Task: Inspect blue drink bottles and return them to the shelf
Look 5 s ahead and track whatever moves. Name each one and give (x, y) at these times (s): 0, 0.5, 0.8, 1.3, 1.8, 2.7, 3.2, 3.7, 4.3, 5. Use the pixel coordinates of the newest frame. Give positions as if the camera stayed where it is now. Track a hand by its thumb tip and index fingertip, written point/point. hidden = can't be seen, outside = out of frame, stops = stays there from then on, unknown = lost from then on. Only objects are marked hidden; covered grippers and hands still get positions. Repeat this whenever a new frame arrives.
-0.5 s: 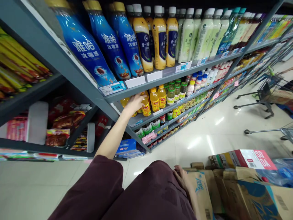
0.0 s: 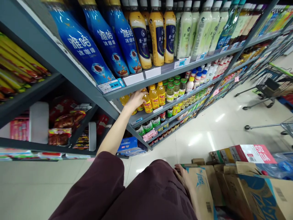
left hand: (145, 100)/(150, 94) (143, 100)/(149, 95) (143, 101)/(148, 95) (145, 100)/(149, 95) (156, 127)/(156, 129) (159, 162)/(160, 160) outside unknown
right hand: (174, 169)/(173, 167) (174, 174)/(174, 172) (175, 176)/(174, 175) (176, 183)/(175, 181) (174, 182)/(174, 180) unknown

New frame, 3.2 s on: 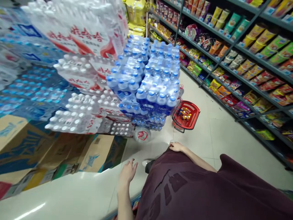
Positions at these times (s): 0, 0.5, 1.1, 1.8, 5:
right hand: (171, 148)/(169, 147) (195, 128)/(193, 128) (201, 125)/(199, 126) (199, 111)/(198, 113) unknown

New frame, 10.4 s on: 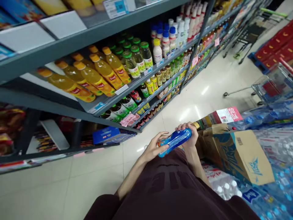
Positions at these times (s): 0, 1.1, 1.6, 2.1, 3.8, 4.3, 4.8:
blue iced coffee bottle: (175, 141) (177, 137) (173, 139) (147, 134) outside hidden hidden
left hand: (169, 145)/(169, 134) (170, 149)/(168, 138) (169, 154)/(167, 135) (148, 148)/(143, 135) unknown
right hand: (187, 125)/(187, 129) (192, 122)/(191, 122) (181, 120)/(183, 120) (142, 136)/(150, 125) outside (34, 136)/(13, 142) (134, 170)/(138, 167)

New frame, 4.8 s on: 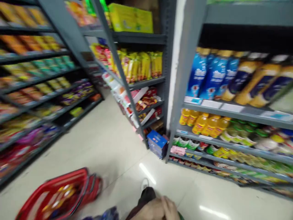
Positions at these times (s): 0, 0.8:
left hand: outside/(169, 218) (93, 193)/(96, 190)
right hand: (159, 206)/(159, 205) (104, 188)/(107, 186)

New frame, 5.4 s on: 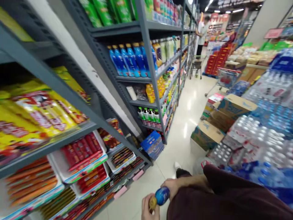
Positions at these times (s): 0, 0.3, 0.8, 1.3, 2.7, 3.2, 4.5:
blue iced coffee bottle: (162, 196) (162, 182) (179, 149) (190, 135) (194, 135) (196, 135) (203, 131)
left hand: (156, 201)/(155, 196) (154, 185)/(152, 179) (181, 160)/(174, 155) (191, 141)/(187, 139) (192, 137)/(194, 137) (194, 138)/(196, 138) (205, 136)/(200, 135)
right hand: (172, 201)/(165, 194) (167, 198)/(164, 188) (179, 151)/(177, 155) (193, 132)/(187, 134) unknown

